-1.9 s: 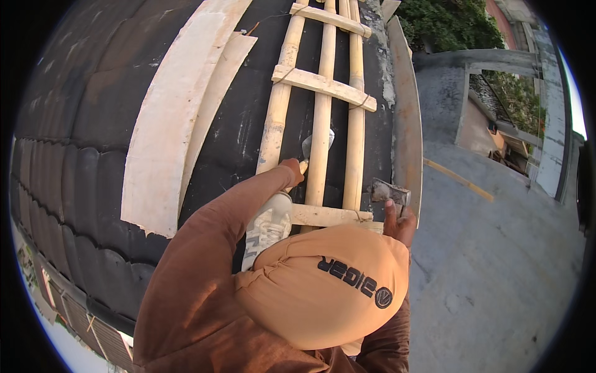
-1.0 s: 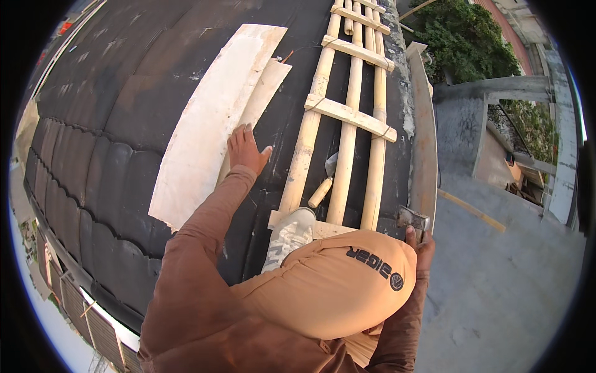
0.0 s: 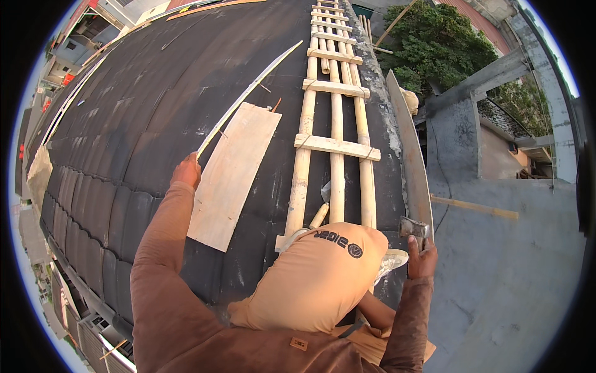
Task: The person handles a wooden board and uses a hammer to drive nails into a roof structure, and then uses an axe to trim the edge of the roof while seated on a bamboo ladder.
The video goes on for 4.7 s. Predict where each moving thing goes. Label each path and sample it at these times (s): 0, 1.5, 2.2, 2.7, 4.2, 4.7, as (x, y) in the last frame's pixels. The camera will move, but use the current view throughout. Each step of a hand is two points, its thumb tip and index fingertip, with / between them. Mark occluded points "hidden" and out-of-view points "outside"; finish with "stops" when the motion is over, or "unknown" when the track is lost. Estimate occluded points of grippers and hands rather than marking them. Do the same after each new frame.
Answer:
long weathered plywood board: (233, 109) (262, 174) (276, 163) (283, 177) (299, 182) (301, 181)
small axe with wrapped wooden handle: (415, 238) (410, 226) (355, 197) (327, 195) (320, 201) (322, 204)
left hand: (196, 164)/(194, 154) (221, 229)/(227, 209) (237, 224)/(242, 204) (271, 249)/(272, 225) (322, 154)/(319, 150) (329, 163)/(324, 162)
right hand: (412, 237)/(416, 236) (404, 226)/(409, 224) (344, 184)/(348, 199) (308, 179)/(314, 185) (309, 193)/(318, 193) (312, 197)/(319, 195)

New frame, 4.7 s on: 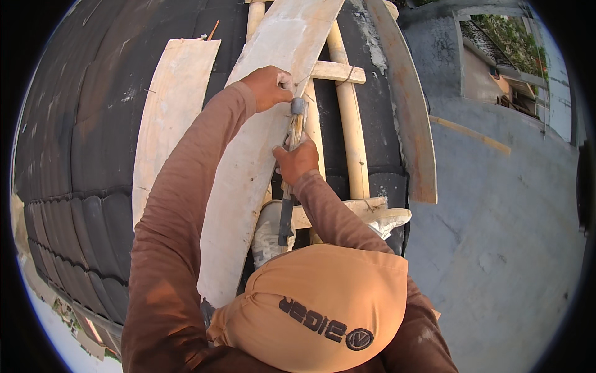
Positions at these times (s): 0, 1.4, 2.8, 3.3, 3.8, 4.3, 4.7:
long weathered plywood board: (253, 140) (230, 100) hidden hidden (547, 205) (534, 157) (534, 148)
small axe with wrapped wooden handle: (292, 157) (261, 130) hidden hidden (505, 345) (449, 322) (478, 309)
left hand: (292, 98)/(286, 96) (228, 174)/(208, 135) unknown
right hand: (275, 150)/(285, 143) (234, 133)/(253, 111) unknown

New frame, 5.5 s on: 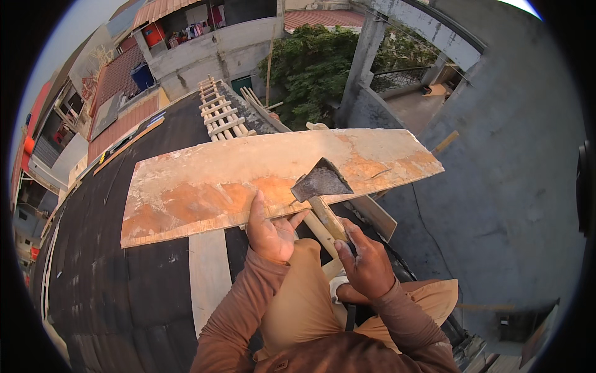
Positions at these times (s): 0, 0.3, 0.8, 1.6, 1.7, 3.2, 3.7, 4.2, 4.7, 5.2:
long weathered plywood board: (275, 177) (285, 177) (286, 174) (270, 170) (270, 170) (268, 165) (270, 168) (272, 163) (333, 133) (372, 149)
small axe with wrapped wooden handle: (333, 220) (359, 208) (333, 222) (342, 209) (347, 203) (325, 211) (342, 205) (331, 207) (447, 208) (446, 210)
left hand: (258, 191)/(273, 180) (251, 191)/(278, 181) (249, 188)/(277, 178) (255, 185)/(273, 174) (255, 185)/(273, 174) (257, 187)/(274, 177) (261, 188)/(274, 177) (259, 190)/(272, 181) (239, 193)/(250, 176) (245, 207)/(264, 186)
right hand: (344, 242)/(348, 216) (355, 237)/(362, 207) (341, 246)/(347, 213) (346, 231)/(352, 200) (351, 229)/(358, 197) (336, 235)/(341, 201) (340, 229)/(348, 196) (331, 233)/(339, 202) (448, 188)/(434, 191) (478, 177)/(454, 174)

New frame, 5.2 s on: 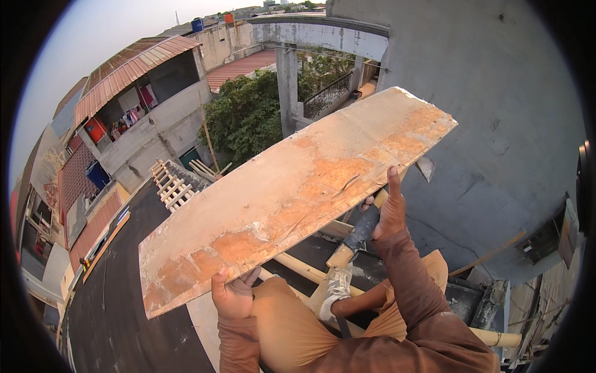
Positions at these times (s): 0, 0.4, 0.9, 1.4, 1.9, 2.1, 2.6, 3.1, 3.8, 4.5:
long weathered plywood board: (291, 191) (260, 213) (252, 187) (244, 195) (269, 184) (281, 195) (235, 203) (243, 200) (244, 203) (248, 204)
small axe with wrapped wooden handle: (377, 205) (377, 209) (368, 211) (368, 209) (364, 211) (361, 213) (367, 218) (346, 215) (354, 194) (341, 200)
left hand: (219, 270)/(229, 250) (250, 288)/(236, 260) (215, 258)/(213, 250) (212, 255)/(199, 244) (266, 231)/(278, 202) (280, 228)/(279, 209) (257, 226)/(245, 211) (255, 229)/(245, 213) (258, 229)/(249, 212) (263, 233)/(251, 215)
right hand: (390, 167)/(373, 174) (380, 176)/(372, 180) (375, 176)/(367, 179) (373, 178)/(356, 178) (371, 180)/(354, 180) (367, 186)/(354, 191) (370, 207)/(353, 214) (340, 221)/(332, 224) (364, 207)/(359, 187) (359, 213)/(356, 184)

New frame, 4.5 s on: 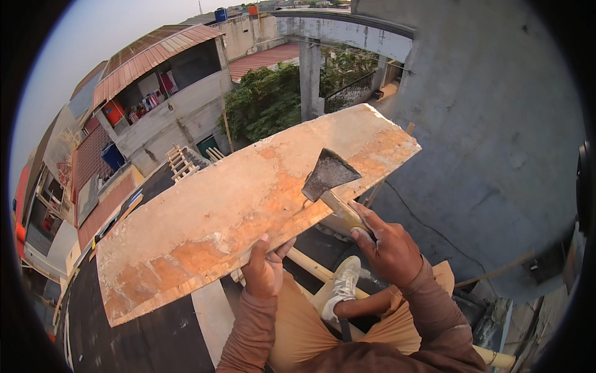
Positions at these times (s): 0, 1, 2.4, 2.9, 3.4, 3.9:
long weathered plywood board: (251, 205) (264, 211) (262, 211) (297, 184) (329, 176) (318, 160)
small axe with wrapped wooden handle: (347, 213) (360, 226) (353, 240) (513, 271) (475, 352) (466, 352)
left hand: (263, 237)/(254, 216) (269, 238)/(265, 217) (271, 242)/(269, 221) (242, 234)/(247, 223) (253, 233)/(251, 219) (238, 204)/(230, 192)
right hand: (365, 228)/(366, 197) (370, 246)/(375, 213) (353, 256)/(363, 227) (508, 280)/(514, 283) (472, 349)/(481, 348) (463, 353)/(472, 350)

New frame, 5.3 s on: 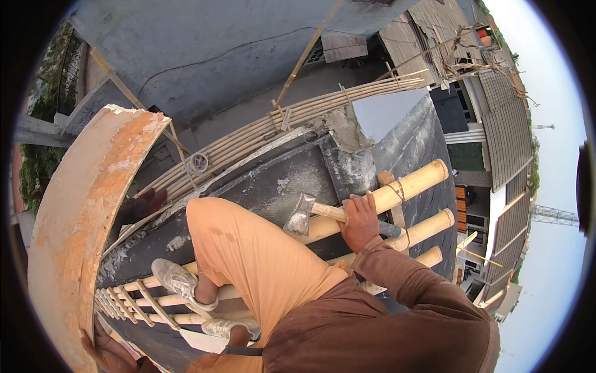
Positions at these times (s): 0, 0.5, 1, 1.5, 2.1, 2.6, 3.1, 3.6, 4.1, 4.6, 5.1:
long weathered plywood board: (70, 242) (101, 149) (92, 153) (87, 147) (67, 208) hidden hidden hidden (36, 186) (195, 93) (259, 118)
small axe with wrapped wooden handle: (340, 216) (337, 221) (338, 221) (338, 223) (332, 222) (324, 171) (231, 22) hidden hidden outside (341, 75)
left hand: (80, 330)/(79, 303) (64, 304)/(54, 275) (63, 293)/(55, 278) (59, 294)/(50, 277) (71, 303)/(63, 272) (66, 277)/(61, 260) (76, 273)/(68, 257) (74, 300)/(50, 264) (91, 220)/(88, 183) (232, 173)/(208, 149) (266, 118)/(246, 93)
right hand: (340, 220)/(345, 205) (335, 215)/(336, 210) (333, 214)/(334, 211) (330, 216)/(331, 213) (333, 223)/(340, 210) (315, 186)/(317, 184) (198, 61)/(202, 53) unknown

